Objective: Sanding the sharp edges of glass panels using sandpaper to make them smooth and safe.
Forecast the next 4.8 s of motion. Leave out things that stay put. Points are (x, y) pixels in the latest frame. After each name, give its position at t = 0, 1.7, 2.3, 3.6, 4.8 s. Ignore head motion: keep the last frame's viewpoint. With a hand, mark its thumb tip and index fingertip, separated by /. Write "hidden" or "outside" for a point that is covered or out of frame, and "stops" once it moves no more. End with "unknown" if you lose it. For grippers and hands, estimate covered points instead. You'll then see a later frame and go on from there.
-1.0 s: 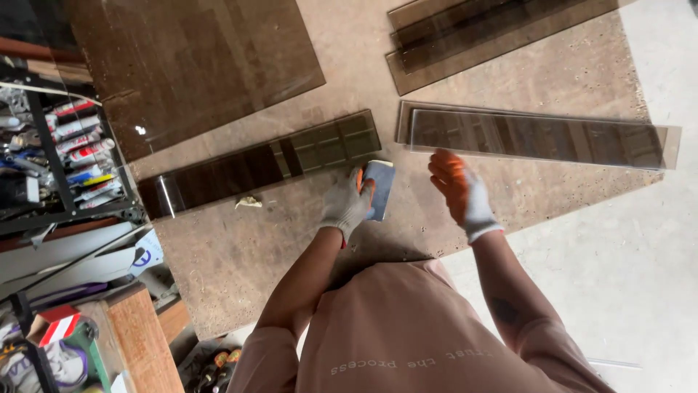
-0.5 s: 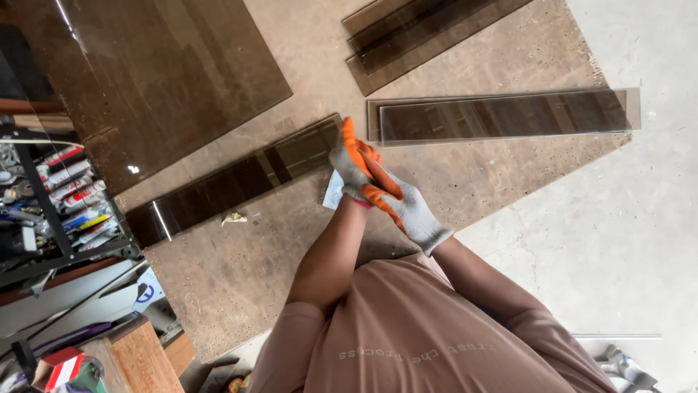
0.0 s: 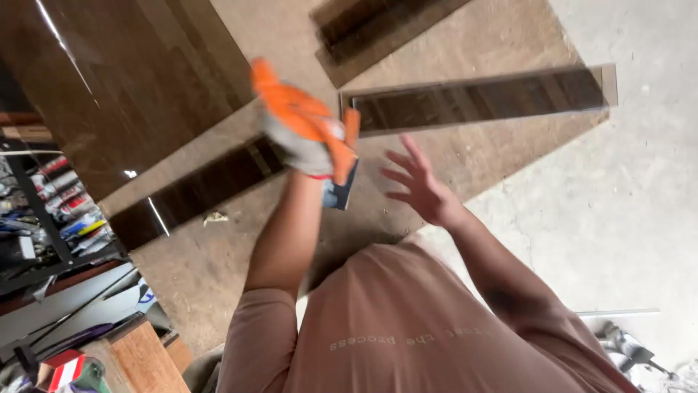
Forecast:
dark blue sandpaper pad: (339, 188) (339, 188) (333, 177) (262, 239) (215, 385)
orange and grey work gloves: (305, 118) (441, 95) (437, 49) (256, 40) hidden
left hand: (258, 72)/(300, 109) (369, 183)/(378, 164) (320, 189)/(304, 167) (258, 259)/(253, 246) outside
right hand: (429, 177)/(405, 140) (470, 30)/(462, 53) outside/(479, 18) (250, 75)/(236, 27) outside

